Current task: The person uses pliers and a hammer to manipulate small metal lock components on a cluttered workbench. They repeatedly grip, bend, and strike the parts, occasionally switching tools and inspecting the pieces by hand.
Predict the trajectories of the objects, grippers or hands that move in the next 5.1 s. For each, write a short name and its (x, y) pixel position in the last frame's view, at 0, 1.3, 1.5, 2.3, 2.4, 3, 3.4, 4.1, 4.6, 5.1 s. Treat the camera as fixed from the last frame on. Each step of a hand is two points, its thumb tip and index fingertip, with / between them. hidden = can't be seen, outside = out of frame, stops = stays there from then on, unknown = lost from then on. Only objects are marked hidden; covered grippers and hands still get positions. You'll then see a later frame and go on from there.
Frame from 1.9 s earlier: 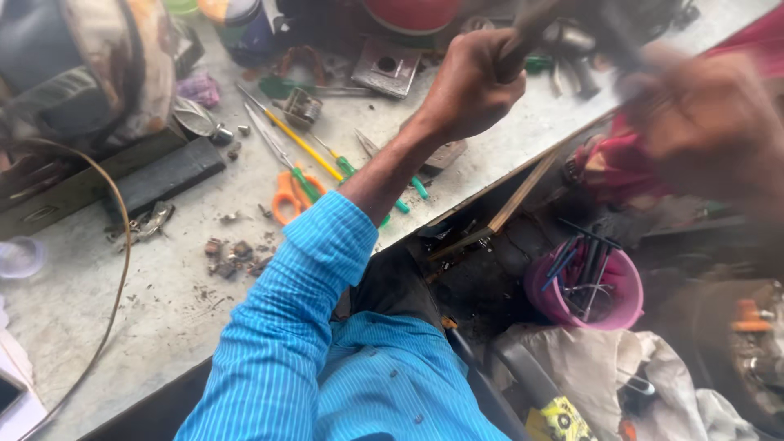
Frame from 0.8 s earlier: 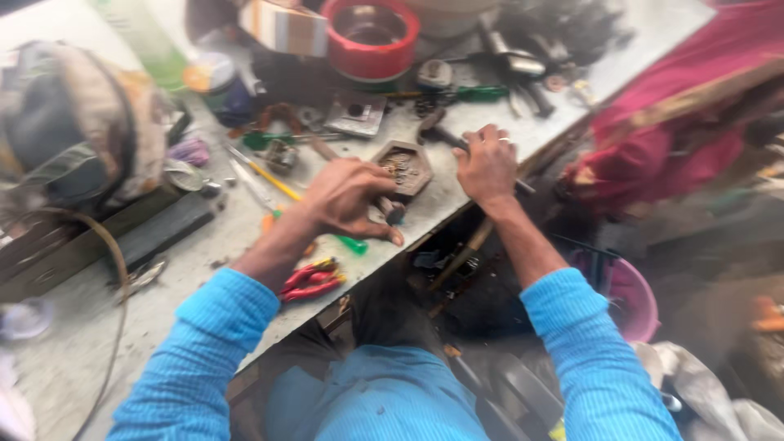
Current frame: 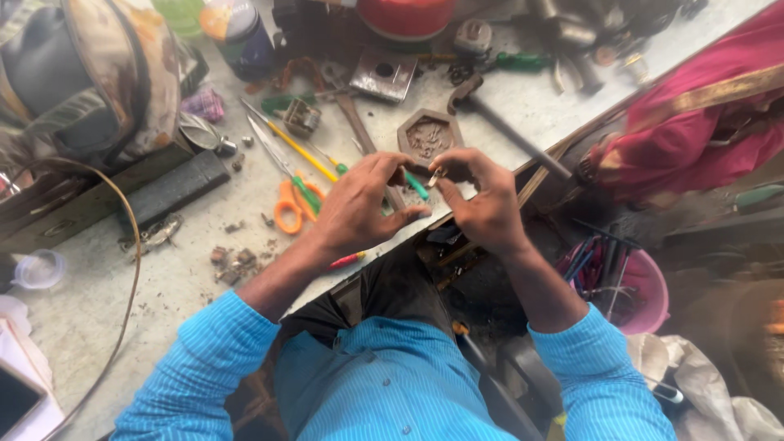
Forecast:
small brass and silver lock part: (436, 176) (361, 261) (349, 272) (336, 313) (331, 309) (337, 300) (326, 299) (321, 294) (313, 293) (314, 292)
left hand: (425, 218)/(409, 168) (359, 268)/(358, 262) (353, 282)/(351, 285) (339, 314)/(336, 315) (333, 313)/(328, 307) (329, 299)/(328, 287) (320, 301)/(317, 285) (310, 296)/(316, 293) (309, 298)/(320, 294) (305, 297)/(310, 290)
right hand: (438, 179)/(438, 161) (366, 261)/(366, 240) (352, 285)/(354, 258) (340, 315)/(342, 307) (336, 314)/(336, 304) (348, 299)/(345, 285) (339, 300)/(339, 286) (334, 288)/(330, 279) (319, 292)/(323, 279) (323, 289)/(328, 279)

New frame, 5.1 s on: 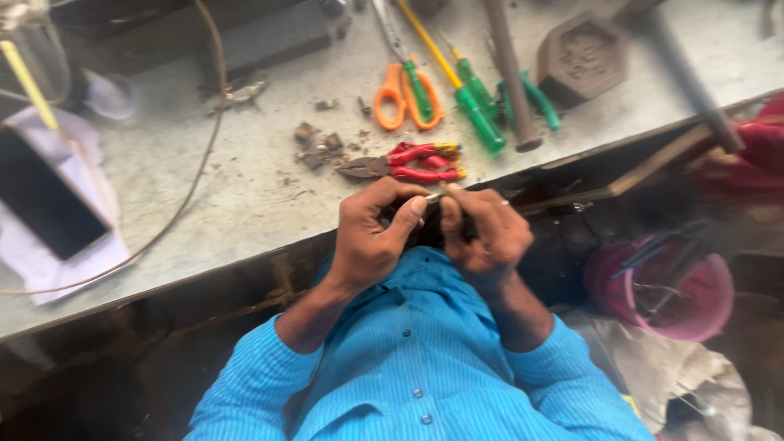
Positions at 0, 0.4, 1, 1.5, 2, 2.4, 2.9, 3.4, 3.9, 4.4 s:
red-handled combination pliers: (399, 164) (399, 164) (409, 192) (399, 193) (394, 189) (395, 209) (413, 236) (408, 244) (386, 261) (376, 264)
small brass and silver lock part: (436, 196) (469, 188) (490, 184) (501, 182) (494, 188) (488, 186) (459, 199) (443, 204) (408, 221) (398, 226)
left hand: (420, 199)/(425, 194) (418, 184)/(413, 160) (409, 216)/(428, 199) (441, 252)/(426, 227) (422, 205)/(437, 208) (432, 234)/(427, 235) (408, 270)/(423, 232) (409, 273)/(407, 247) (405, 276)/(400, 264) (407, 288)/(396, 285)
right hand: (445, 197)/(454, 186) (478, 186)/(485, 178) (497, 179)/(502, 172) (512, 180)/(511, 174) (507, 187)/(505, 181) (497, 188)/(494, 179) (467, 209)/(461, 191) (452, 220)/(443, 202) (425, 221)/(430, 195) (537, 111)/(551, 103)

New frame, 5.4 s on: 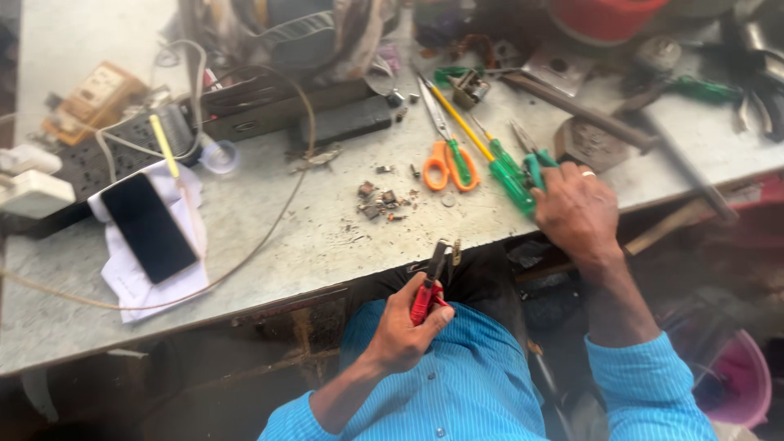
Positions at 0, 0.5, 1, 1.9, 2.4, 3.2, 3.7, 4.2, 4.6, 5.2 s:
red-handled combination pliers: (428, 285) (425, 278) (420, 279) (417, 289) (417, 289) (387, 297) (396, 307) (423, 294) stops
teal-handled needle-nose pliers: (535, 162) (616, 140) (497, 274) (444, 298) (448, 288) (444, 295) (449, 303) (464, 288) (461, 282) (457, 283)
small brass and silver lock part: (454, 250) (448, 238) (446, 242) (438, 253) (434, 253) hidden hidden (444, 252) (439, 247) (433, 251)
left hand: (450, 310)/(440, 299) (451, 301)/(436, 300) (444, 297)/(426, 290) (426, 295)/(417, 282) (433, 296)/(419, 281) (405, 294)/(395, 284) (405, 312)/(403, 286) (428, 321)/(426, 307) (429, 313)/(424, 305) (432, 310)/(430, 299)
right hand: (535, 191)/(548, 181) (636, 179)/(637, 160) (510, 291)/(501, 281) (443, 327)/(436, 301) (440, 309)/(444, 285) (437, 309)/(438, 286) (443, 314)/(436, 295) (452, 313)/(446, 315) (451, 291)/(446, 294) (451, 294)/(449, 290)

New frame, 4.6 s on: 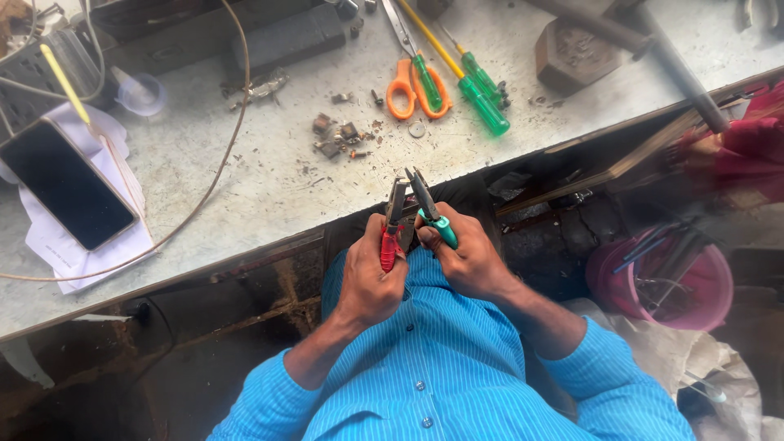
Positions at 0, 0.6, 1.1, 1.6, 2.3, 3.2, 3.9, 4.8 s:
red-handled combination pliers: (391, 230) (389, 232) (388, 228) (378, 234) (352, 216) (349, 223) (364, 214) (389, 209)
teal-handled needle-nose pliers: (431, 217) (426, 218) (424, 209) (421, 216) (433, 169) (408, 35) (448, 77) (453, 76)
small brass and silver lock part: (405, 180) (400, 185) (399, 180) (387, 180) hidden (355, 173) (371, 165) (408, 149)
left hand: (399, 253)/(393, 244) (402, 250)/(399, 238) (405, 239)/(393, 236) (403, 259)/(397, 245) (380, 244)/(377, 236) (375, 254)/(371, 244) (375, 256)/(381, 241) (409, 250)/(411, 230)
right hand: (421, 227)/(417, 231) (422, 230)/(419, 227) (425, 222)/(422, 206) (421, 226)/(417, 213) (431, 183)/(435, 163) (441, 15)/outside (449, 102)/(469, 48) (411, 156)/(412, 143)

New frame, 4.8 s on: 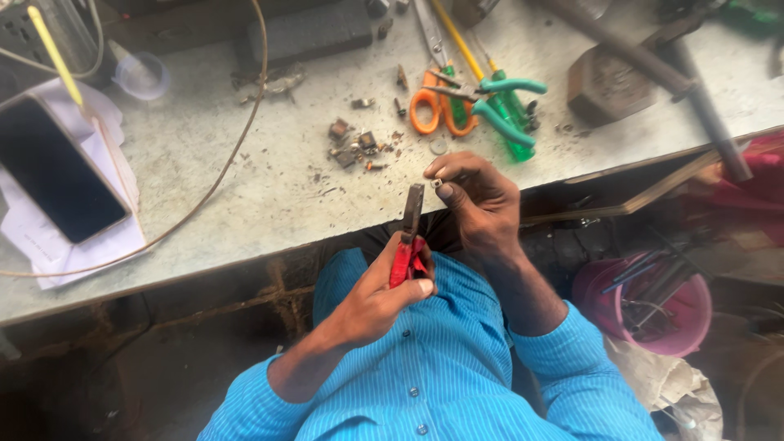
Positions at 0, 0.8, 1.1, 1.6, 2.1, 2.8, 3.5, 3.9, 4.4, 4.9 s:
red-handled combination pliers: (408, 240) (408, 253) (434, 251) (515, 205) (524, 198) (511, 188) (508, 177) (515, 177) (507, 185) (525, 176)
small brass and silver lock part: (436, 184) (474, 191) (522, 183) (594, 195) (604, 196) (588, 188) (572, 181) (578, 182) (571, 186) (586, 169)
left hand: (426, 286)/(428, 263) (427, 298)/(429, 273) (444, 292)/(443, 258) (492, 222)/(517, 175) (481, 208)/(528, 170) (470, 195)/(532, 148) (470, 191)/(510, 151) (489, 189)/(523, 150) (485, 196)/(510, 159) (525, 183)/(504, 165)
right hand: (439, 191)/(441, 178) (485, 196)/(479, 186) (524, 191)/(527, 174) (597, 202)/(603, 188) (617, 207)/(616, 192) (578, 202)/(585, 190) (572, 194)/(579, 184) (577, 195)/(583, 184) (568, 198)/(573, 186) (690, 109)/(735, 80)

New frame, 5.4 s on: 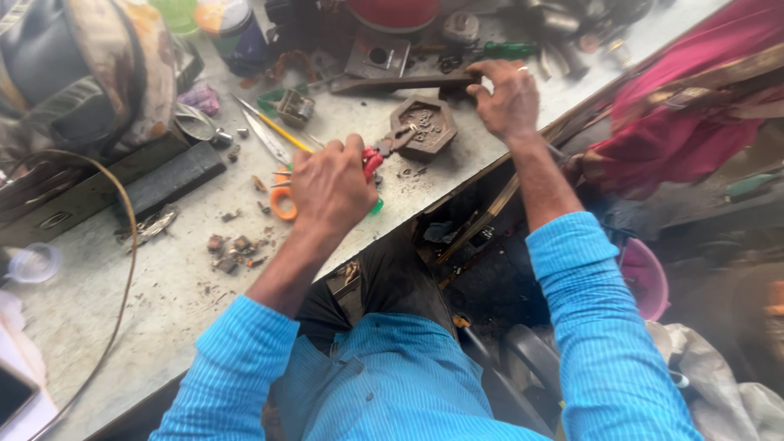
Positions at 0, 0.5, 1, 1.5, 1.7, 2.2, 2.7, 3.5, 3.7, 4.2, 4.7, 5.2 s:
claw hammer with dark handle: (521, 120) (510, 97) (529, 64) (481, 82) (441, 111) (434, 95) (429, 112) (430, 116) (434, 114) (467, 95) (495, 131) (503, 132)
rusty steel chisel: (407, 83) (425, 80) stops
red-handled combination pliers: (375, 153) (370, 129) (353, 126) (352, 128) (355, 129) (355, 129) (354, 127) (355, 125) (354, 122) (372, 126) (405, 149) (406, 154)
small brass and silver lock part: (414, 127) (409, 112) (394, 111) (396, 113) (396, 113) (396, 112) (396, 113) (397, 115) (397, 115) (411, 111) (442, 130) (441, 135)
left hand: (371, 165)/(354, 160) (353, 143)/(350, 129) (340, 143)/(333, 133) (338, 140)/(332, 133) (350, 139)/(336, 136) (339, 145)/(336, 135) (334, 138)/(330, 125) (332, 135)/(327, 121) (331, 127)/(328, 113) (356, 136)/(339, 134) (389, 166)/(382, 155) (389, 168)/(381, 160)
right hand: (457, 76)/(463, 54) (494, 92)/(518, 86) (528, 70)/(534, 74) (519, 96)/(511, 86) (471, 130)/(461, 104) (469, 123)/(447, 98) (463, 137)/(446, 109) (461, 145)/(444, 113) (462, 144)/(449, 113) (489, 129)/(481, 97) (510, 163)/(504, 132) (512, 166)/(504, 135)

